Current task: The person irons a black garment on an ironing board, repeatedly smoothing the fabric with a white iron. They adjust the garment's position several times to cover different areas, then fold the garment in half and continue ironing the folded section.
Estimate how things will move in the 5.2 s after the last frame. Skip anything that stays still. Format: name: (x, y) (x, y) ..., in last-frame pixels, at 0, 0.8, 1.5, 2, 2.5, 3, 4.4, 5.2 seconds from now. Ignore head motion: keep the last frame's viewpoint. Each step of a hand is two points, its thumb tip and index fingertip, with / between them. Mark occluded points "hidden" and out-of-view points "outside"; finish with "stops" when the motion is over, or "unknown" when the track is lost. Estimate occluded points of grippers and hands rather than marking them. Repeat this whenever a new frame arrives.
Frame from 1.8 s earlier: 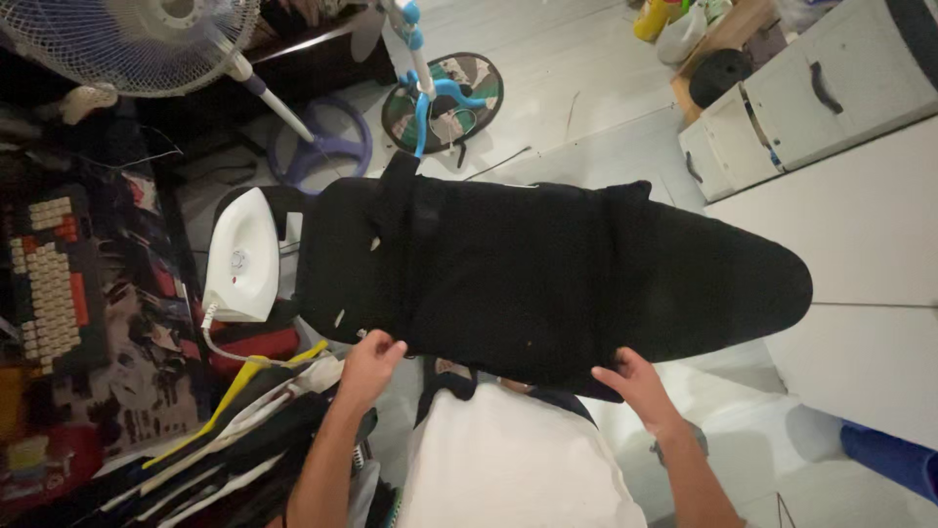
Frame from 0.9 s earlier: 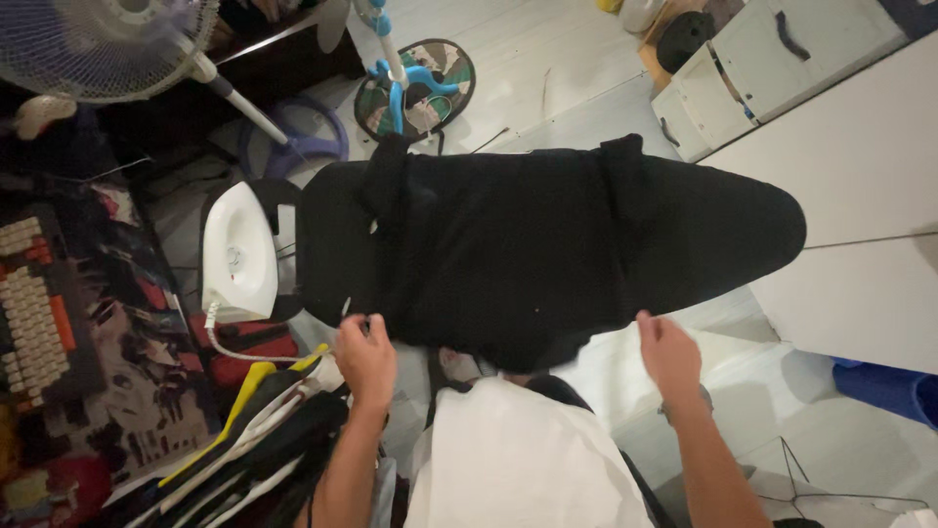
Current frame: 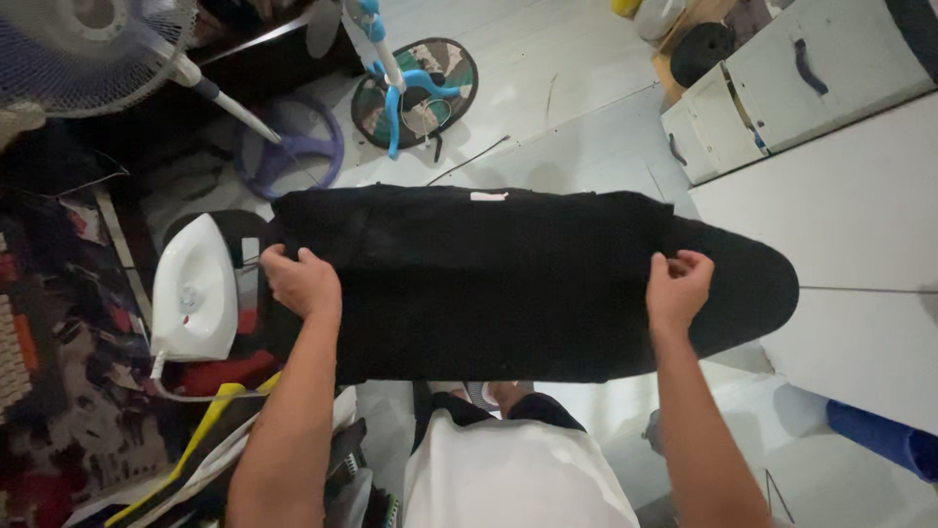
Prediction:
black T-shirt: (476, 282) (488, 276) (472, 290) (476, 287) (492, 284) (496, 286) (499, 293) (510, 295)
white iron: (193, 293) (193, 293) (206, 290) (328, 299) (412, 323) (394, 221) (396, 301) (458, 289)
left hand: (304, 244)/(276, 247) (341, 176)/(331, 184) (185, 275)/(158, 285) (328, 292)/(307, 302) (422, 315)/(404, 319) (392, 185)/(373, 196) (397, 279)/(377, 288) (464, 268)/(441, 271)
right hand: (659, 256)/(680, 256) (629, 181)/(635, 188) (500, 295)/(505, 269) (499, 304)/(506, 272) (600, 260)/(616, 230) (592, 263)/(608, 232) (615, 239)/(624, 212) (620, 243)/(631, 215)

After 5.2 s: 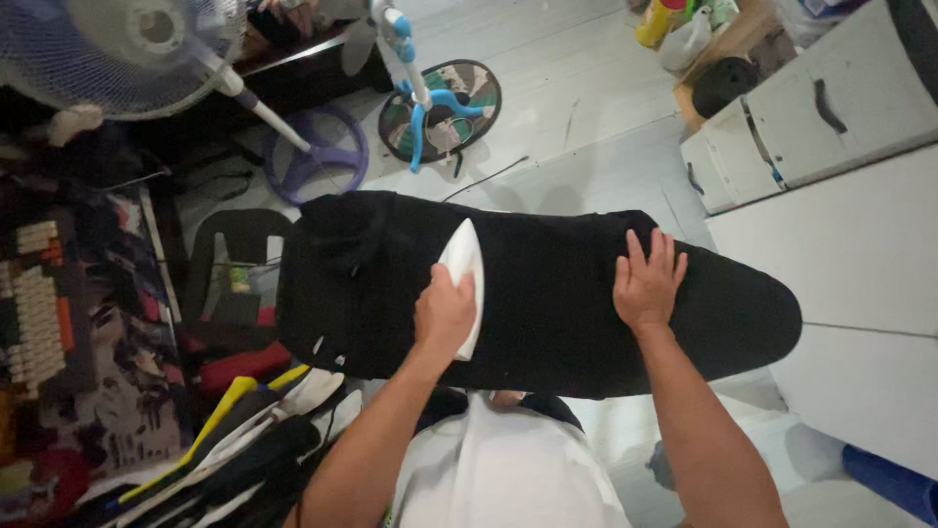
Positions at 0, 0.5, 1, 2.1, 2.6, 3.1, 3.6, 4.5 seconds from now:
black T-shirt: (510, 301) (471, 284) (479, 290) (496, 298) (490, 306) (474, 296) (463, 290) (479, 293)
white iron: (460, 290) (513, 273) (564, 243) (557, 367) (411, 355) (348, 347) (342, 363) (424, 275)
left hand: (467, 270)/(446, 273) (526, 249)/(501, 250) (585, 219)/(556, 219) (592, 379)/(569, 373) (418, 344)/(400, 346) (353, 333)/(335, 335) (356, 354)/(339, 351) (439, 254)/(416, 249)
right hand: (621, 259)/(632, 233) (622, 260)/(633, 234) (623, 257)/(633, 230) (635, 252)/(636, 228) (605, 270)/(621, 241) (533, 314)/(552, 284) stops

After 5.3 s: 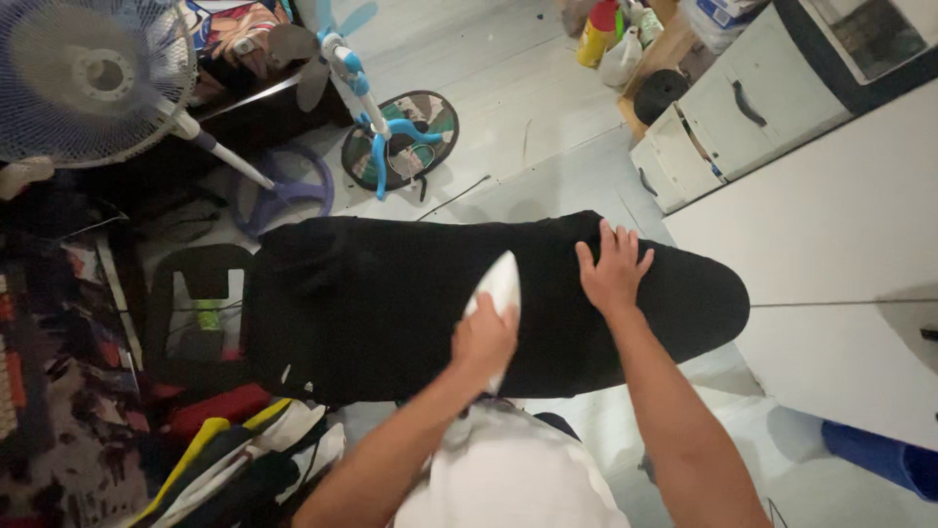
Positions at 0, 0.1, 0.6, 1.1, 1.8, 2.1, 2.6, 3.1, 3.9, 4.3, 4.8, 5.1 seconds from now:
black T-shirt: (447, 301) (446, 300) (451, 304) (459, 308) (464, 308) (462, 310) (442, 310) (440, 307) (423, 307) (440, 304) (424, 298) (438, 305)
white iron: (492, 320) (501, 329) (525, 271) (536, 309) (493, 364) (420, 335) (369, 306) (369, 253) (276, 361) (190, 307) stops
left hand: (512, 304)/(489, 304) (522, 312)/(500, 314) (542, 240)/(518, 245) (558, 291)/(533, 296) (516, 366)/(496, 363) (425, 322)/(404, 326) (364, 283)/(345, 290) (363, 222)/(347, 231) (259, 376)/(250, 359) (172, 289)/(154, 303) (300, 316)/(281, 311) (336, 356)/(316, 352)
right hand: (580, 249)/(603, 225) (583, 248)/(601, 227) (591, 249)/(603, 228) (591, 251)/(601, 229) (595, 252)/(610, 228) (493, 303)/(507, 271) (474, 310)/(489, 278) (476, 312)/(492, 279) (442, 309)/(445, 277) (368, 323)/(368, 289) (572, 319)/(603, 319) (556, 345)/(587, 340)

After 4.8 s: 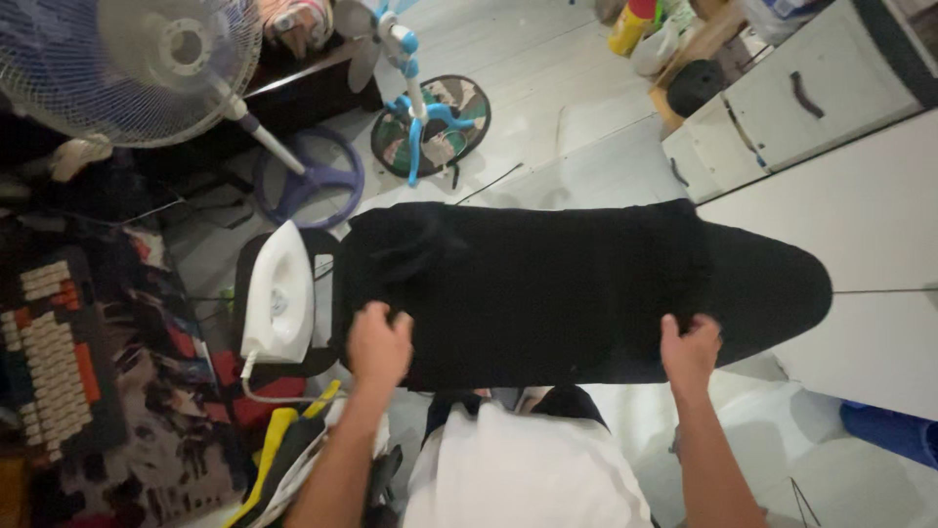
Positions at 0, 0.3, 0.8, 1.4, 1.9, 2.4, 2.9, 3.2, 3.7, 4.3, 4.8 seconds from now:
black T-shirt: (531, 296) (535, 304) (562, 320) (551, 354) (555, 349) (528, 317) (511, 316) (511, 313) (513, 308) (535, 320) (543, 324)
white iron: (278, 298) (278, 298) (278, 298) (278, 298) (278, 298) (278, 298) (278, 298) (278, 298) (285, 306) (470, 346) (470, 308)
left hand: (406, 314)/(385, 309) (433, 355)/(411, 350) (430, 365)/(418, 371) (402, 422)/(402, 429) (424, 421)/(403, 411) (407, 282)/(377, 287) (392, 326)/(368, 324) (362, 333)/(340, 325) (275, 290)/(256, 301) (486, 337)/(466, 345) (482, 284)/(463, 295)
right hand: (669, 318)/(698, 318) (648, 343)/(673, 338) (678, 360)/(676, 368) (682, 410)/(707, 423) (698, 398)/(707, 392) (557, 323)/(559, 305) (399, 277)/(396, 259) (380, 275)/(384, 266) (489, 235)/(497, 229) (483, 232)/(494, 228) (496, 233)/(502, 232)

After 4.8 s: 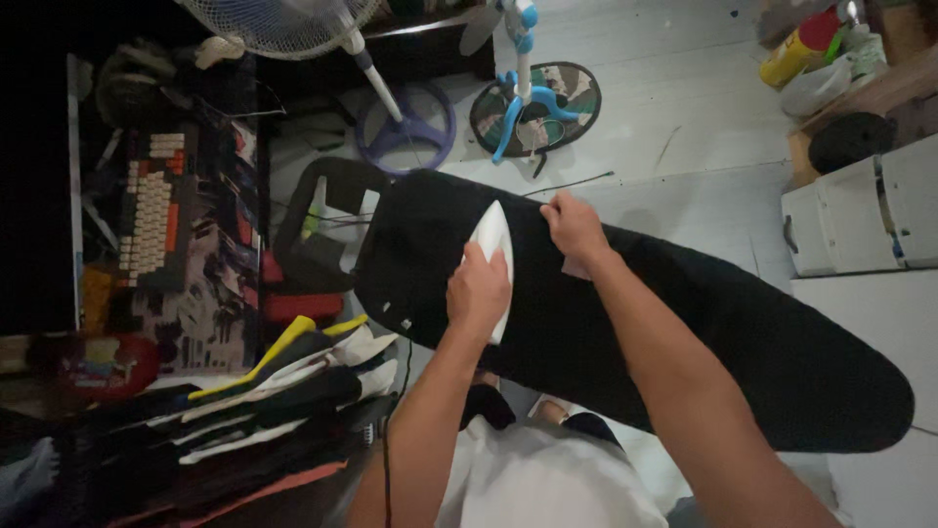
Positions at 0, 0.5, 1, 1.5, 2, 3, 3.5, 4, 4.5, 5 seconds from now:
black T-shirt: (560, 315) (563, 310) (557, 301) (569, 310) (589, 314) (563, 300) stops
white iron: (488, 273) (503, 285) (502, 266) (521, 288) (568, 325) (641, 330) (671, 323) (680, 307) (659, 285) (658, 282)
left hand: (500, 251)/(480, 257) (520, 268)/(497, 270) (520, 246)/(498, 246) (540, 271)/(515, 271) (596, 319)/(570, 305) (680, 328)/(650, 317) (714, 317)/(685, 305) (729, 301)/(695, 293) (701, 274)/(667, 272) (694, 261)/(660, 261)
right hand: (543, 208)/(552, 209) (549, 203)/(557, 205) (624, 227)/(635, 225) (662, 241)/(670, 244) (667, 240)/(674, 246) (733, 296)/(733, 298) stops

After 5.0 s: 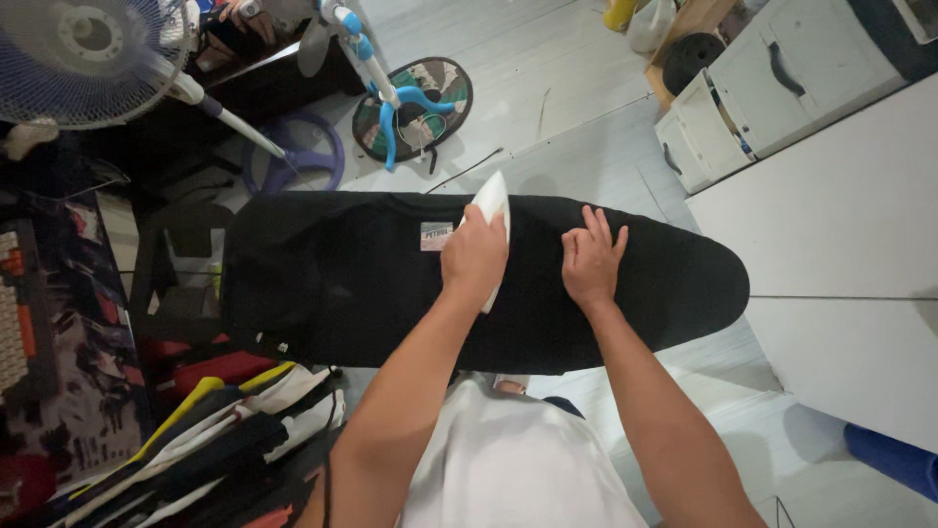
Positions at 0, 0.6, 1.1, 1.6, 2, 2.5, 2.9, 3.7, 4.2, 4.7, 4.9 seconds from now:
black T-shirt: (425, 283) (427, 285) (423, 289) (424, 299) (417, 286) (403, 289) (397, 287) (400, 285) (473, 300) (480, 308) (473, 300)
white iron: (485, 242) (513, 248) (467, 301) (373, 323) (352, 265) (302, 351) (141, 282) (159, 285) stops
left hand: (500, 213)/(477, 222) (537, 226)/(513, 229) (494, 298)/(475, 289) (373, 302)/(359, 316) (346, 233)/(335, 246) (304, 340)/(289, 336) (129, 254)/(121, 269) (237, 289)/(219, 285) (310, 314)/(280, 303) (335, 322)/(325, 326) (340, 322)/(325, 322)
right hand: (566, 235)/(569, 239) (566, 237)/(570, 239) (563, 236)/(568, 238) (439, 288)/(448, 251) (428, 294)/(438, 255) (422, 293)/(431, 255) (333, 303)/(330, 268) (539, 268)/(562, 274) (633, 292)/(655, 298) (408, 283)/(409, 252) (329, 267)/(327, 233)

